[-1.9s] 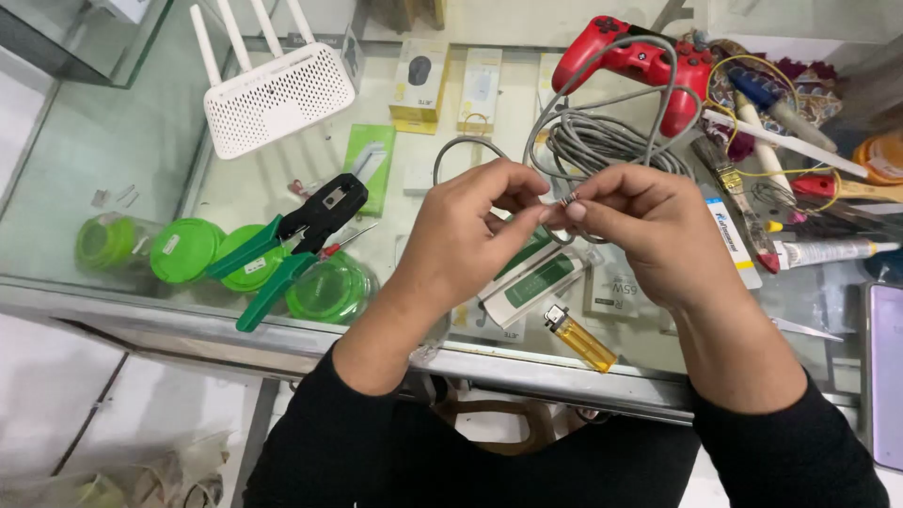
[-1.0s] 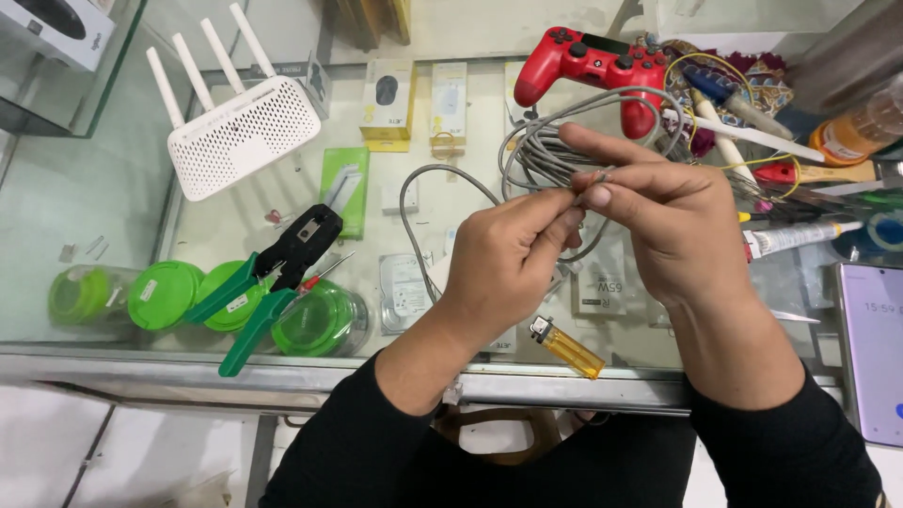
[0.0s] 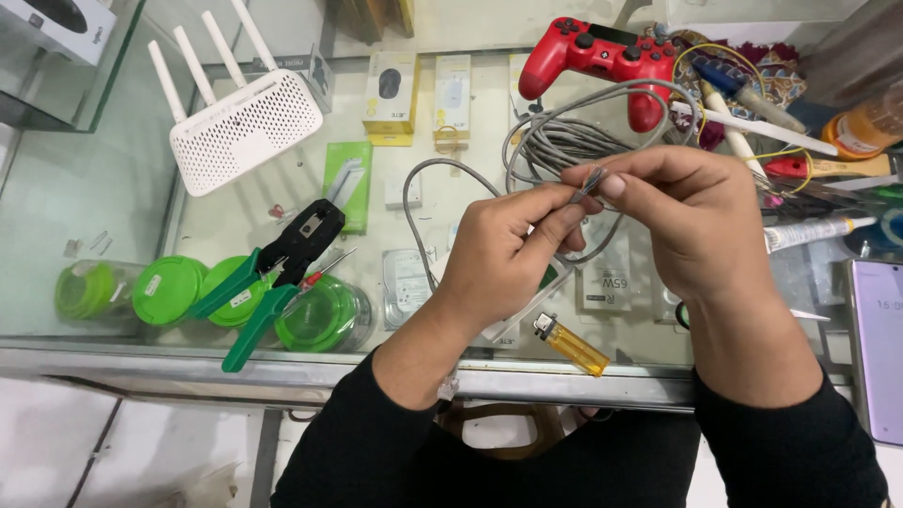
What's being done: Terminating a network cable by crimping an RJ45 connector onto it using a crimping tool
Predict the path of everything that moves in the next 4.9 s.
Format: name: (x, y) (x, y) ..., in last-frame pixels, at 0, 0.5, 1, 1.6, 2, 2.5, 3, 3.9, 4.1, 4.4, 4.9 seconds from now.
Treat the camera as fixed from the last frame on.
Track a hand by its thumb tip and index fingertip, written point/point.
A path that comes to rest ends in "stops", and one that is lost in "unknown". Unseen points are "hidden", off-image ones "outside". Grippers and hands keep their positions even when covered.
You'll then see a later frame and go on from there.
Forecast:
grey network cable: (562, 145) (563, 145) (563, 144) (566, 147) (565, 146) (570, 145) (572, 143) (573, 142) (573, 142) (575, 145) (526, 165)
left hand: (578, 209)/(596, 210) (578, 211)/(593, 209) (581, 215)/(577, 237) (585, 222)/(585, 232) (583, 224)/(591, 227) (593, 219)/(582, 247) (566, 198)/(586, 212) (580, 211)/(581, 233) (586, 215)/(578, 245) (581, 220)/(582, 246) (392, 254)/(388, 217)
right hand: (603, 185)/(594, 178) (605, 180)/(597, 182) (590, 195)/(580, 179) (592, 197)/(590, 190) (594, 189)/(602, 191) (612, 161)/(613, 179) (731, 120)/(662, 162) (593, 189)/(583, 175) (588, 189)/(598, 198) (582, 197)/(597, 205) (562, 189)/(580, 207)

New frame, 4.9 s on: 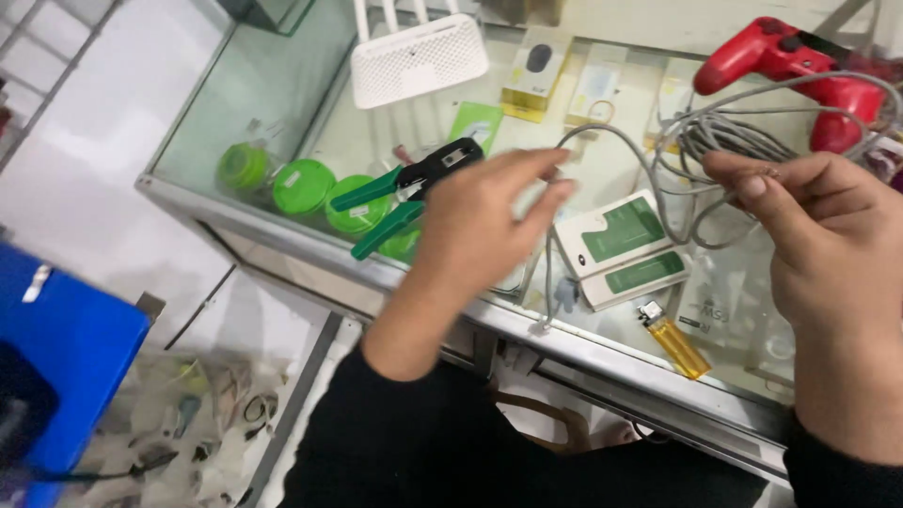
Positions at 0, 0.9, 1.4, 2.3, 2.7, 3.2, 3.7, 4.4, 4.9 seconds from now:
grey network cable: (720, 141) (732, 142) (744, 139) (746, 142) (744, 145) (742, 146) (744, 144) (751, 145) (743, 142)
green-handled crimping tool: (412, 189) (440, 116) (731, 218) (746, 265) (742, 274) (744, 282) (731, 279) (714, 256) (624, 108)
left hand: (570, 183)/(570, 152) (436, 195)/(408, 127) (624, 208)/(684, 125) (690, 180)/(696, 174) (697, 182)/(693, 184) (699, 189)/(693, 189) (688, 186)/(668, 197) (639, 210)/(653, 193) (605, 182)/(604, 117)
right hand: (749, 175)/(766, 195) (709, 191)/(710, 200) (739, 222)/(742, 200) (747, 273)/(723, 247) (772, 285)/(734, 274) (784, 296)/(733, 275) (770, 288)/(727, 274) (720, 266)/(706, 243) (716, 185)/(711, 177)

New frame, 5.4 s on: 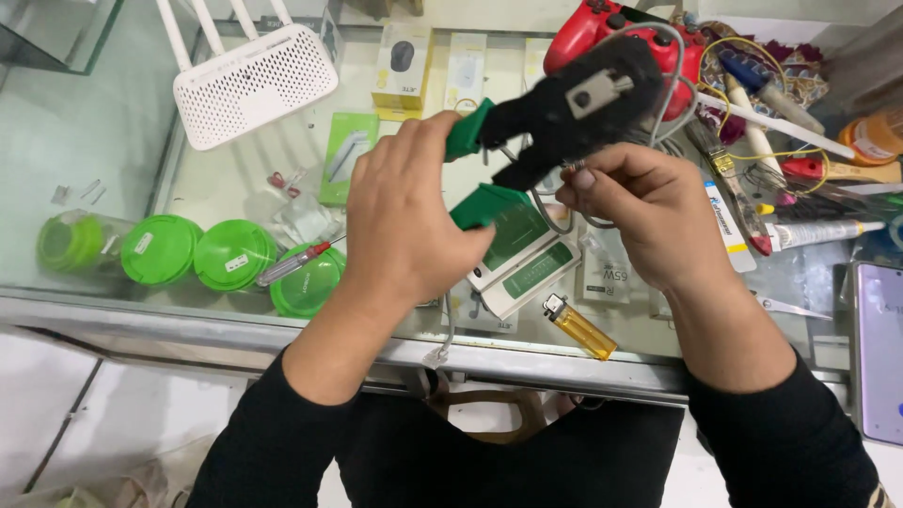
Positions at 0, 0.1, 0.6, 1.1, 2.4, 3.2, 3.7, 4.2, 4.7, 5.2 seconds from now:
grey network cable: (663, 120) (598, 213) (588, 129) (591, 129) (586, 131) (589, 133) (592, 122) (590, 122) (590, 126) (587, 141)
green-handled crimping tool: (522, 148) (541, 161) (636, 236) (628, 238) (615, 267) (610, 257) (382, 115) (325, 193) (335, 189) (339, 173)
left hand: (495, 214)/(458, 118) (497, 229)/(473, 122) (523, 206)/(555, 174) (511, 190)/(544, 184) (515, 209)/(527, 220) (518, 196)/(519, 214) (379, 194)/(342, 145) (352, 241)/(277, 184) (362, 239)/(289, 180) (363, 218)/(290, 159)
right hand: (582, 178)/(574, 178) (585, 183)/(577, 182) (616, 229)/(613, 226) (624, 233)/(611, 208) (652, 263)/(609, 241) (618, 241)/(619, 236) (612, 151)/(609, 140) (597, 161)/(596, 150) (601, 157)/(604, 140) (636, 133)/(651, 112)

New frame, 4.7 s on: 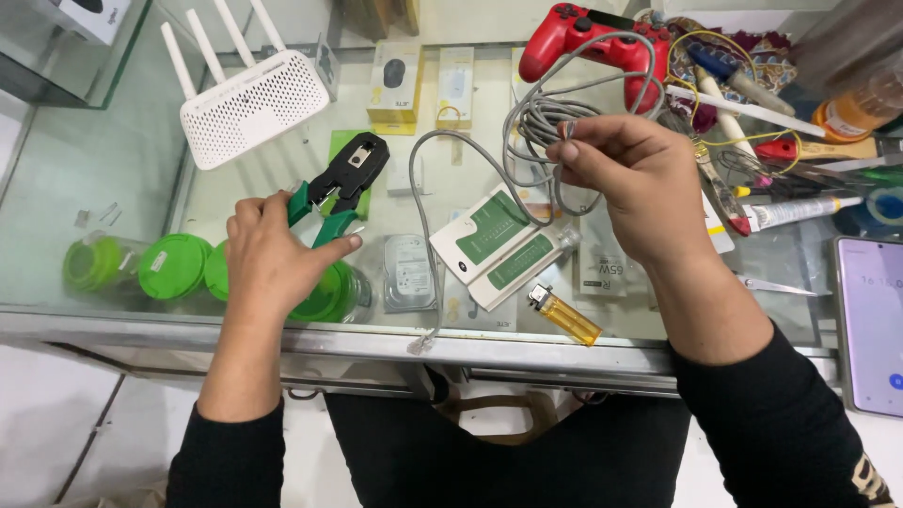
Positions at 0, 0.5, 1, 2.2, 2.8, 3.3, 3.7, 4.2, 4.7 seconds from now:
grey network cable: (553, 121) (551, 135) (571, 123) (555, 88) (544, 92) (548, 86) (563, 85) stops
green-handled crimping tool: (330, 198) (334, 183) stops
left hand: (356, 242)/(287, 191) (356, 222)/(288, 172) (589, 163)/(581, 132) (527, 128)/(519, 154) (533, 129)/(528, 104) (532, 132)/(533, 118) (533, 130)/(533, 109) (532, 128)/(532, 105) (532, 131)/(536, 100)
right hand: (566, 148)/(569, 133) (595, 124)/(606, 104) (574, 90)/(617, 46) (574, 134)/(577, 139) (559, 164)/(561, 166) (559, 154)/(560, 163) (548, 152)/(547, 160) stops

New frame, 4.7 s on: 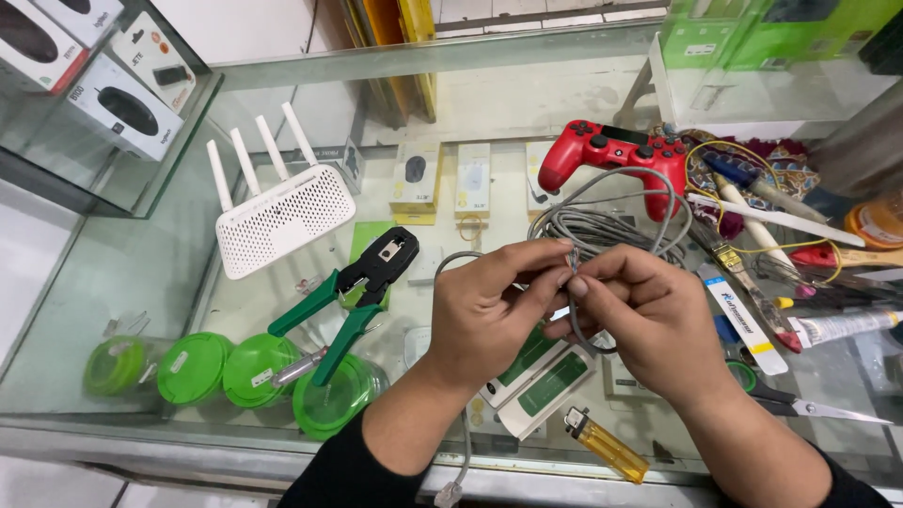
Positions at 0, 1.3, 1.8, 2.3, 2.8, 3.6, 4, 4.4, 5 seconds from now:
grey network cable: (590, 230) (646, 233) (596, 235) stops
left hand: (561, 274)/(564, 247) (549, 265)/(545, 258) (543, 263)/(555, 266) (555, 277)/(556, 249) (558, 279)/(560, 251) (560, 277)/(558, 258) stops

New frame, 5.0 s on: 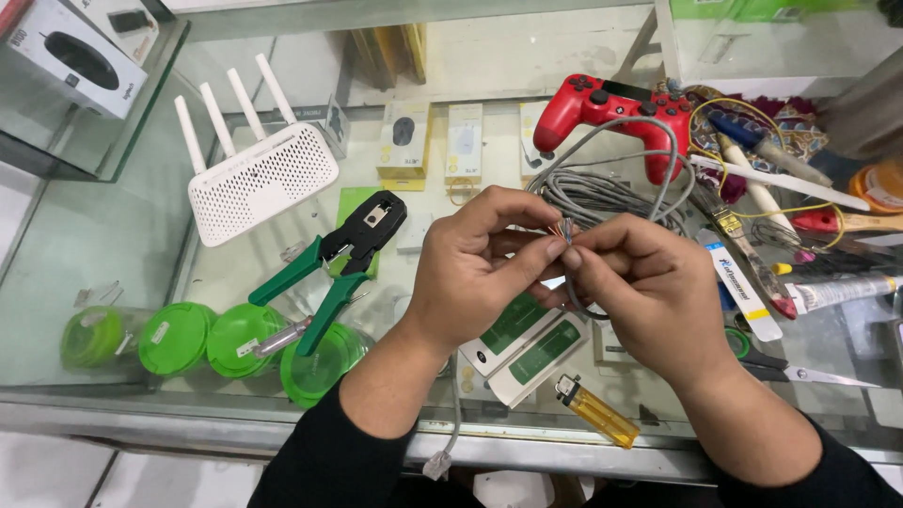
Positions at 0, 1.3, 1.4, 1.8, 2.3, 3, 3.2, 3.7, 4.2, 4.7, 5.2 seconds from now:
grey network cable: (593, 195) (586, 197) (586, 197) (586, 198) (590, 195) (579, 199) (578, 200) (578, 198) (580, 198) (580, 200) (571, 202)
left hand: (556, 247)/(551, 223) (556, 247)/(554, 223) (556, 248)/(554, 225) (555, 246)/(553, 226) (551, 245)/(535, 188) (586, 263)/(577, 251) (592, 269)/(581, 256) (591, 270)/(585, 257) (589, 267)/(586, 255) (594, 270)/(588, 261) (551, 255)/(554, 264)
right hand: (570, 259)/(571, 263) (569, 257)/(573, 264) (569, 257)/(570, 261) (568, 258)/(569, 259) (583, 244)/(587, 244) (609, 231)/(615, 220) (611, 230)/(616, 224) (617, 230)/(619, 228) (622, 228)/(620, 227) (629, 222)/(629, 225) (643, 219)/(606, 192)

